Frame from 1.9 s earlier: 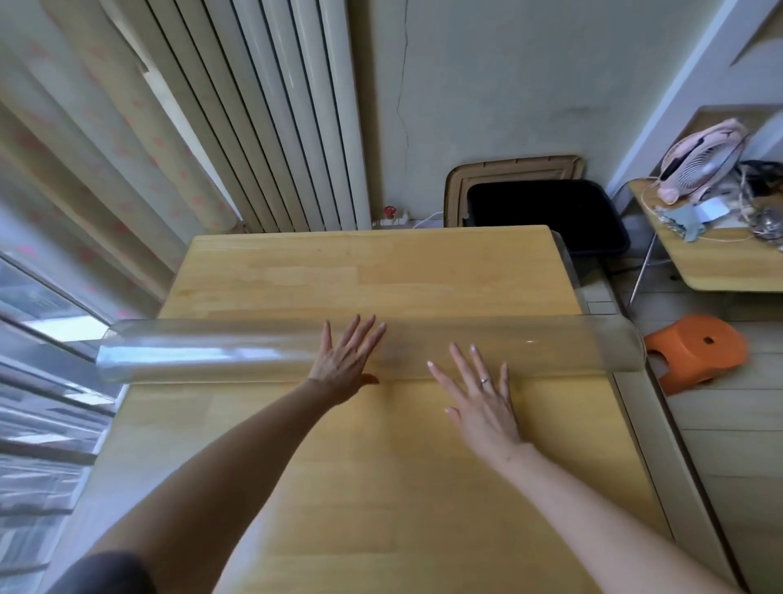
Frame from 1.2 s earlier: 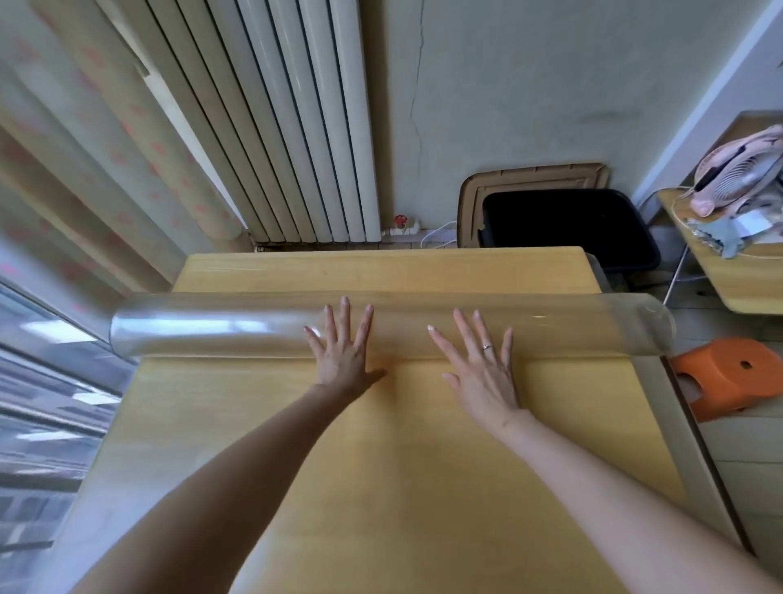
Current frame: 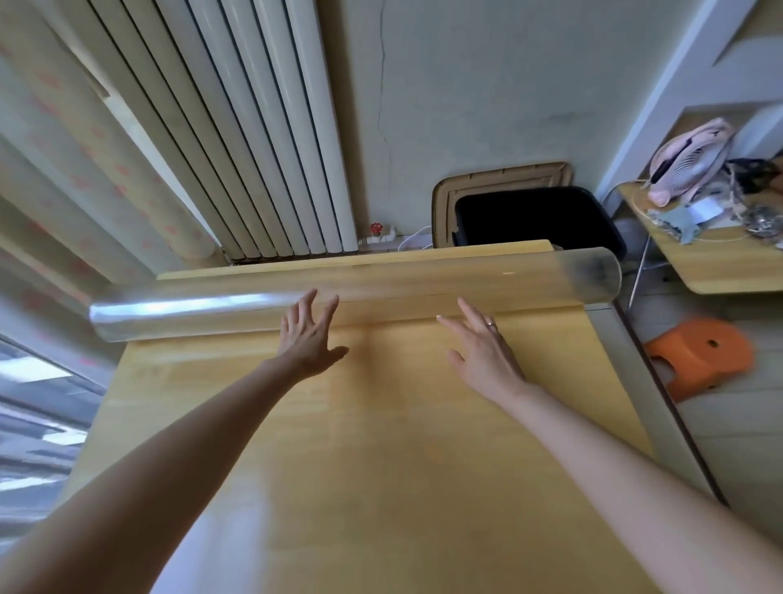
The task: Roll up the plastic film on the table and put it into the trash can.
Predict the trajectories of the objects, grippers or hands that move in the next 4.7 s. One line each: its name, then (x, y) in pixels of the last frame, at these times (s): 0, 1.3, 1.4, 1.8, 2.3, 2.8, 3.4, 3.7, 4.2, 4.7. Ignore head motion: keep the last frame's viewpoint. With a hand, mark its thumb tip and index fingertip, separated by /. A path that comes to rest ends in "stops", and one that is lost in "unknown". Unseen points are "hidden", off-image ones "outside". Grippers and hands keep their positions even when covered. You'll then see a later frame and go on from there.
clear plastic film roll: (361, 295) (320, 320) (320, 318) (323, 321) (333, 320) (331, 338) (385, 332) (418, 349) (456, 293) (497, 173)
left hand: (347, 345)/(334, 291) (526, 376)/(486, 338) (528, 378)/(488, 340) (499, 339)/(450, 309) (479, 266)/(440, 254) (427, 251)/(381, 264) (413, 252)/(390, 294) (487, 258)/(476, 282) (510, 190)/(486, 212) (579, 72)/(537, 77)
right hand: (453, 346)/(439, 312) (609, 346)/(570, 307) (606, 346)/(566, 305) (570, 339)/(554, 275) (547, 272)/(526, 243) (543, 250)/(545, 258) (570, 218)/(562, 223) (502, 239)/(495, 244) (548, 222)/(537, 210) (575, 94)/(569, 94)

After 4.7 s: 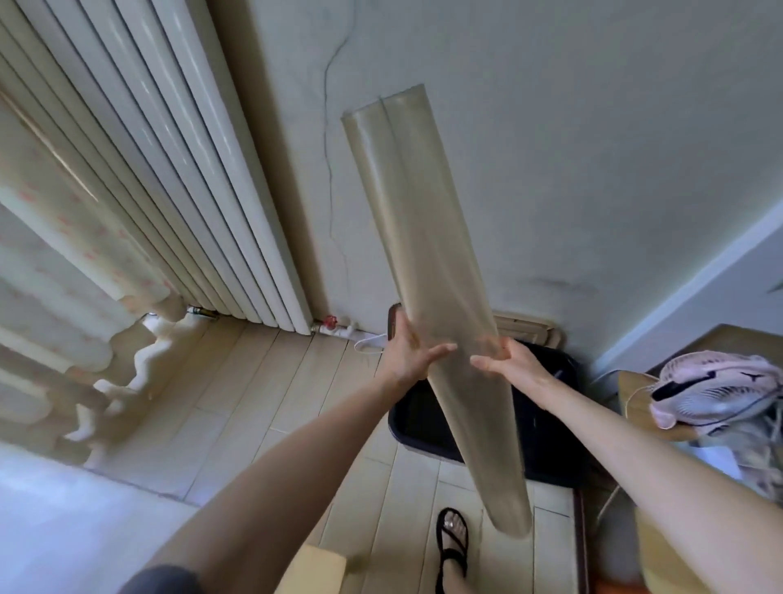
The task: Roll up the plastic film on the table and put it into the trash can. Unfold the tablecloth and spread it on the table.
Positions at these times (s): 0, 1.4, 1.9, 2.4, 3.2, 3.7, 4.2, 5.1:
clear plastic film roll: (450, 331) (507, 406) (521, 376) (523, 380) (523, 380) (523, 380) hidden hidden
left hand: (461, 345)/(422, 315) (488, 358)/(486, 357) (503, 339)/(501, 339) (487, 335)/(491, 336) (247, 555)/(259, 538) outside unknown
right hand: (464, 361)/(474, 342) (516, 364)/(518, 369) (539, 347)/(545, 358) (501, 332)/(494, 335) (309, 499)/(299, 505) outside unknown

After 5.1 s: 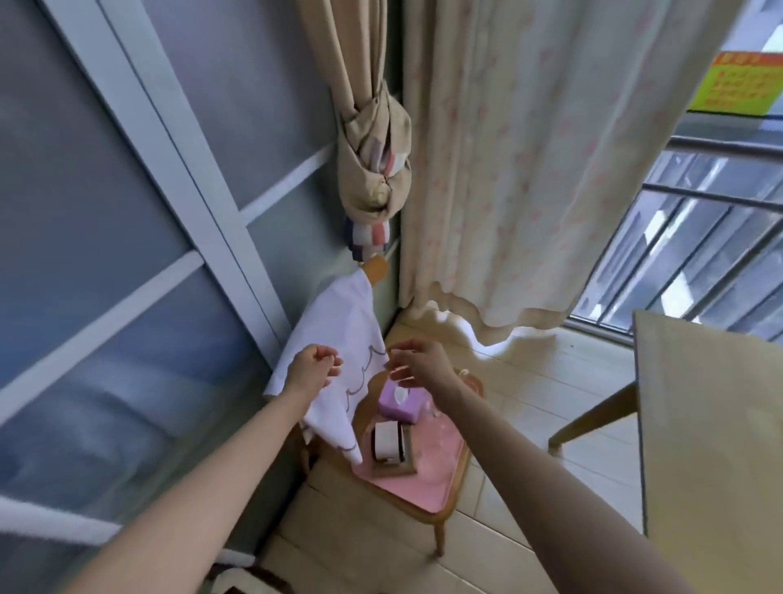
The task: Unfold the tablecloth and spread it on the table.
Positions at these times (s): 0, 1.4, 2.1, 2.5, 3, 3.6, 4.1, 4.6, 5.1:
white printed tablecloth: (336, 349) (319, 358) (294, 299) (346, 238) (673, 278) outside outside outside outside
left hand: (329, 357)/(336, 355) (289, 329)/(284, 337) (280, 235)/(261, 238) (321, 187)/(302, 165) (591, 217)/(598, 188) outside outside outside outside
right hand: (397, 357)/(389, 357) (320, 321)/(341, 316) (328, 233)/(333, 233) (391, 155)/(395, 161) outside outside outside outside outside

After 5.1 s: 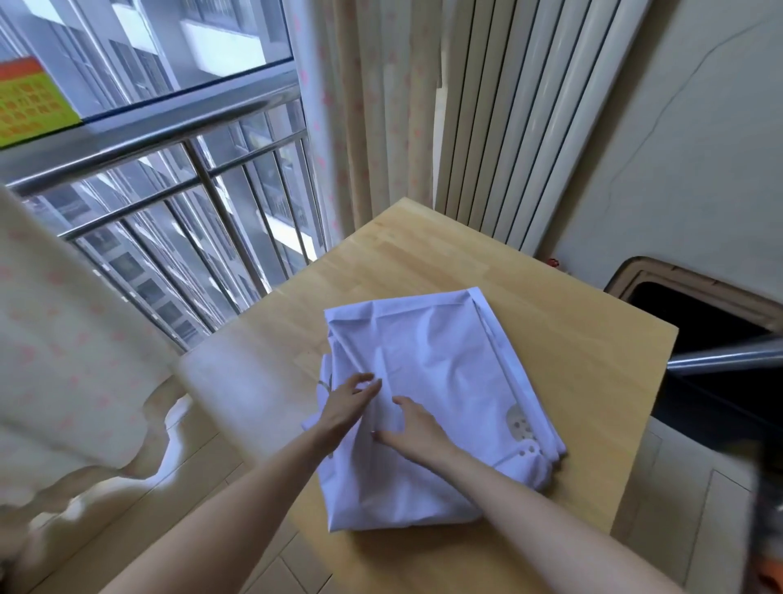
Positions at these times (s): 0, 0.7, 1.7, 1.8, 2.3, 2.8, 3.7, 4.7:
white printed tablecloth: (428, 404) (417, 414) (422, 403) (423, 408) (419, 422) (418, 434) (426, 435) (401, 395)
left hand: (380, 381)/(375, 376) (341, 342)/(315, 332) (396, 301)/(383, 296) (391, 298)/(374, 309) (360, 373)/(326, 356) (388, 387)/(402, 373) (351, 430)/(329, 421) (243, 233)/(242, 232)
right hand: (371, 432)/(395, 398) (468, 370)/(479, 353) (435, 305)/(417, 275) (440, 293)/(430, 293) (435, 358)/(434, 356) (363, 336)/(392, 290) (489, 378)/(487, 371) (464, 352)/(462, 350)

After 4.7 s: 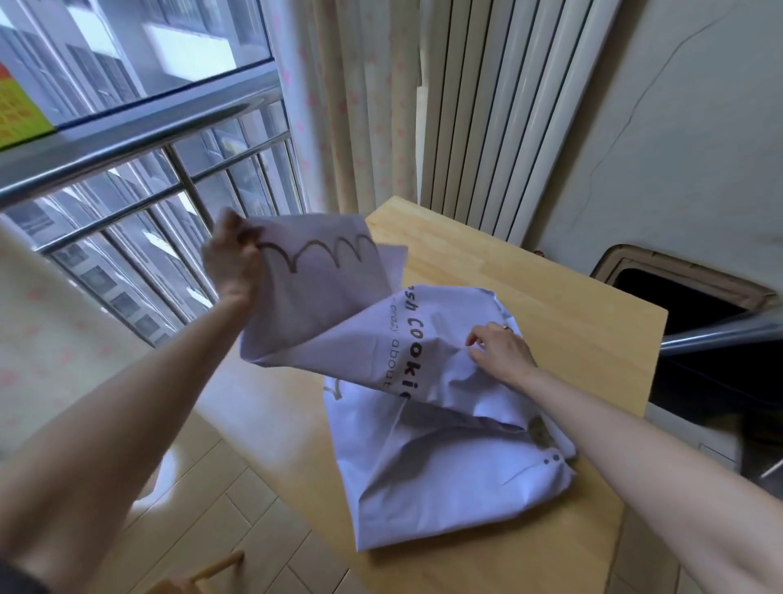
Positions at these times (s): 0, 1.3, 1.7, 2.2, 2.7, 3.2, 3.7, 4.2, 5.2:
white printed tablecloth: (416, 392) (413, 382) (404, 380) (420, 367) (413, 360) (413, 376) (407, 379) (408, 377) (435, 386)
left hand: (248, 238)/(246, 236) (384, 353)/(377, 350) (321, 341)/(320, 338) (310, 388)/(304, 388) (322, 415)/(326, 394) (328, 449)/(333, 442) (405, 486)/(398, 482) (329, 389)/(313, 351) (339, 468)/(294, 420)
right hand: (472, 346)/(470, 344) (464, 388)/(469, 363) (498, 431)/(534, 401) (571, 313)/(566, 316) (485, 392)/(467, 338) (564, 418)/(564, 389) (523, 318)/(520, 297) (495, 404)/(532, 378) (547, 373)/(567, 360)

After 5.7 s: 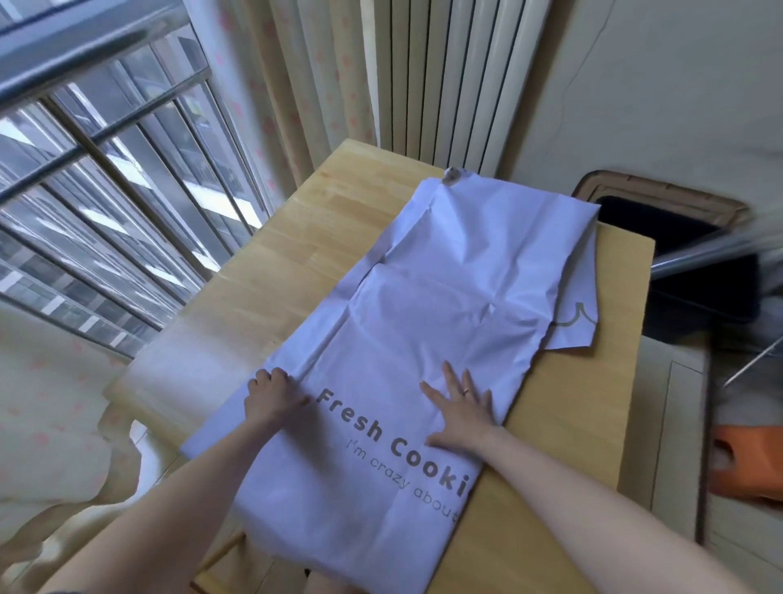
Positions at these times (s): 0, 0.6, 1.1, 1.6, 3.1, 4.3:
white printed tablecloth: (428, 349) (412, 349) (406, 355) (402, 359) (378, 342) (382, 339)
left hand: (307, 397)/(282, 380) (302, 375)/(300, 369) (293, 402)/(283, 402) (285, 388)/(265, 387) (282, 361)/(285, 351) (273, 344)/(274, 338)
right hand: (426, 439)/(423, 380) (431, 445)/(470, 415) (461, 459)/(461, 464) (464, 453)/(466, 465) (361, 351)/(361, 373) (413, 375)/(416, 398)

